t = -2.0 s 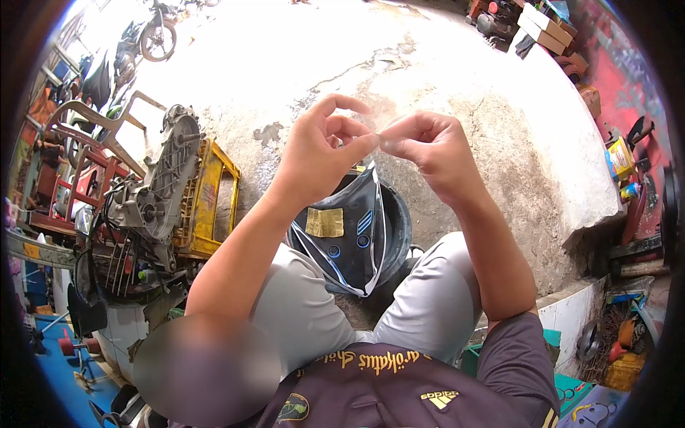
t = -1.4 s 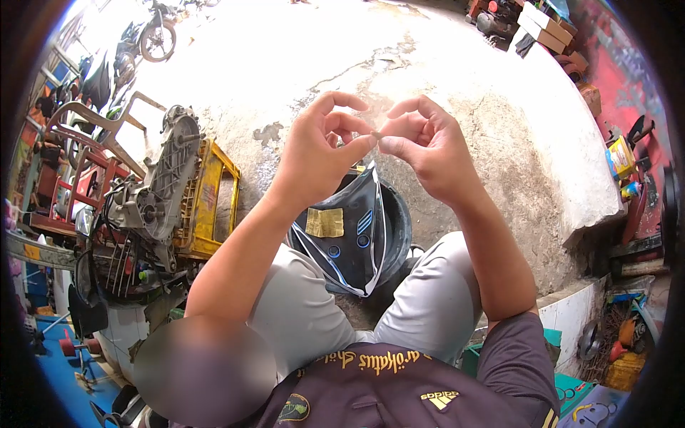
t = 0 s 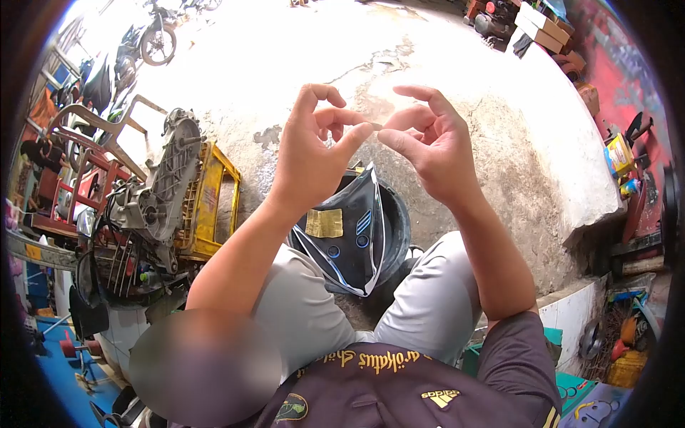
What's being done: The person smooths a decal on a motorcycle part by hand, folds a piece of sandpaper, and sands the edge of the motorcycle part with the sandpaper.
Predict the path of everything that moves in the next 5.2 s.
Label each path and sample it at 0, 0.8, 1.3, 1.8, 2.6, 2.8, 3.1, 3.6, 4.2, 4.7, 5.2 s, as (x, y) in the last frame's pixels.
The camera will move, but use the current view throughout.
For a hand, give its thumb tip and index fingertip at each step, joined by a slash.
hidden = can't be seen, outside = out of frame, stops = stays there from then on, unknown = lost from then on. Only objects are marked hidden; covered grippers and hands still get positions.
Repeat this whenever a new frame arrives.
small folded piece of sandpaper: (376, 126) (379, 126) (378, 126) (376, 123) (372, 129) (381, 134) (398, 145) (434, 180) (383, 187) stops
left hand: (368, 129)/(342, 106) (370, 132)/(350, 103) (366, 131)/(344, 101) (368, 131)/(346, 101) (365, 126)/(344, 91) (372, 129)/(349, 95) (389, 147)/(371, 104) (366, 208)/(372, 171) (359, 221)/(363, 183) stops
right hand: (385, 134)/(392, 91) (388, 129)/(398, 85) (387, 126)/(400, 83) (385, 129)/(393, 84) (381, 140)/(377, 133) (388, 141)/(386, 138) (402, 153)/(398, 149) (438, 183)/(434, 178) (389, 188)/(385, 185) (382, 194)/(378, 187) (382, 194)/(379, 190)

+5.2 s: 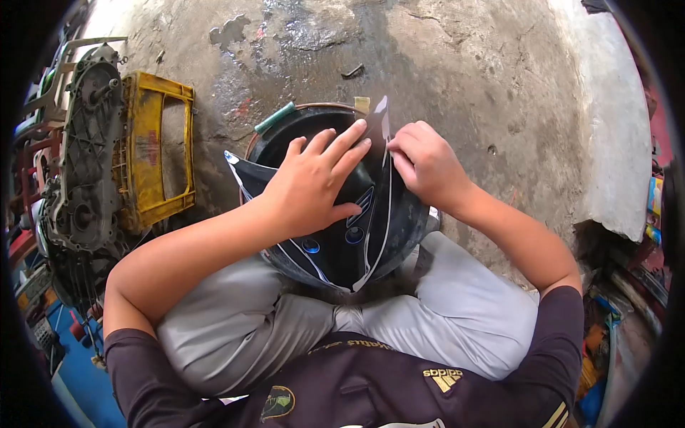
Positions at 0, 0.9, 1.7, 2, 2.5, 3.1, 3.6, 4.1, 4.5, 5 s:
small folded piece of sandpaper: (390, 149) (388, 151) (388, 156) (386, 168) (389, 153) (388, 162) (392, 141) (392, 141) (390, 164) (392, 140)
right hand: (396, 161)/(392, 154) (396, 153)/(395, 149) (397, 154)/(397, 151) (392, 170)/(391, 166) (395, 156)/(395, 151) (394, 160)/(391, 148) (401, 138)/(402, 116) (404, 137)/(404, 120) (396, 157)/(397, 134) (400, 135)/(404, 112)

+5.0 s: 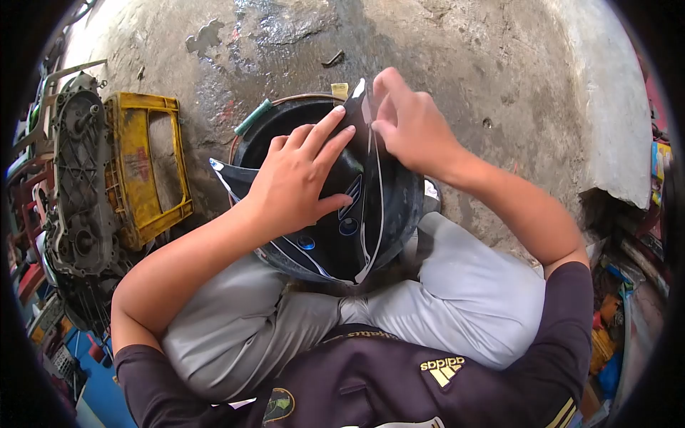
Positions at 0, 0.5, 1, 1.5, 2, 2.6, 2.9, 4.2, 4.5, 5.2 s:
small folded piece of sandpaper: (374, 124) (370, 142) (373, 123) (369, 124) (371, 120) (360, 136) (369, 120) (364, 126) stops
right hand: (381, 118)/(382, 93) (374, 139)/(370, 115) (379, 121)/(375, 119) (375, 124)/(373, 103) (372, 118)/(370, 93) (370, 123)/(366, 100) (378, 118)/(375, 96) (372, 128)/(363, 115) stops

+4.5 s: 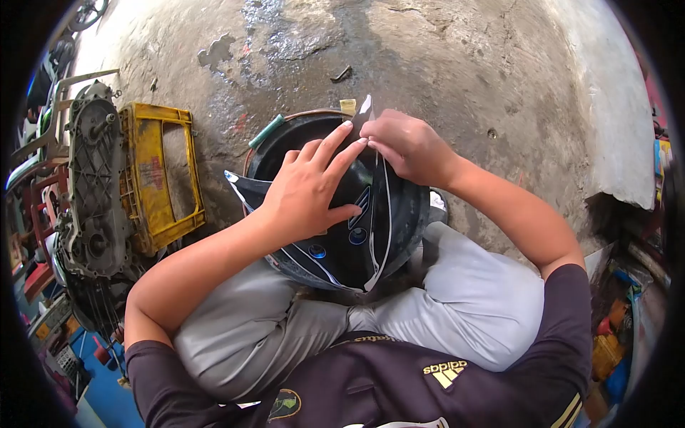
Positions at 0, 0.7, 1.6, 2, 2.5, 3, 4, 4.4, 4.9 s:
right hand: (377, 142)/(370, 131) (380, 142)/(371, 130) (385, 148)/(372, 140) (383, 156)/(373, 152) (381, 151)/(371, 146) (386, 153)/(374, 148) (384, 138)/(360, 101) (380, 146)/(350, 115) (379, 147)/(351, 133)

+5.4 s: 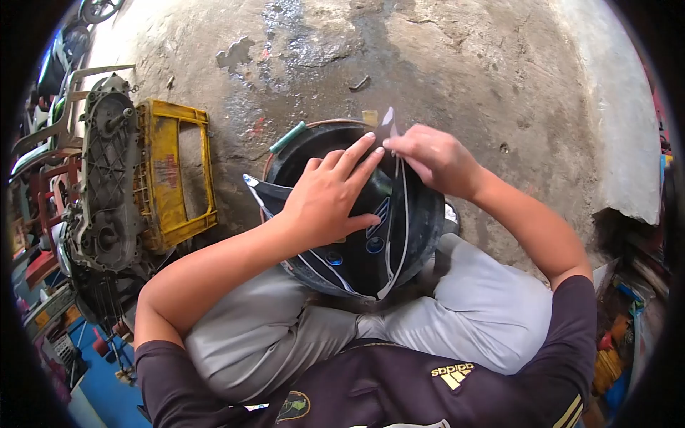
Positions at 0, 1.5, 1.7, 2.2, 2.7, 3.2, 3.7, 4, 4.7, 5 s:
right hand: (407, 153)/(390, 142) (404, 149)/(396, 139) (399, 161)/(392, 151) (400, 173)/(393, 168) (402, 173)/(395, 167) (407, 171)/(400, 167) (413, 163)/(408, 160) (416, 159)/(411, 156) stops

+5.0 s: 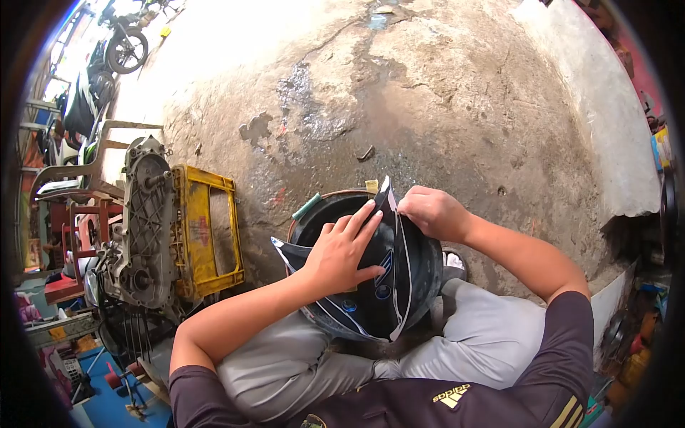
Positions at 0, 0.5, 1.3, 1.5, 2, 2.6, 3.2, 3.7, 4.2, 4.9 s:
small folded piece of sandpaper: hidden hidden hidden hidden hidden hidden hidden (429, 178) (510, 225) (404, 259)
right hand: (409, 217)/(401, 211) (408, 217)/(402, 213) (409, 215)/(400, 210) (406, 218)/(398, 215) (402, 219)/(394, 215) (404, 217)/(393, 214) (402, 219)/(393, 214) (434, 184)/(422, 172) (513, 230)/(508, 227) (411, 268)/(412, 257)

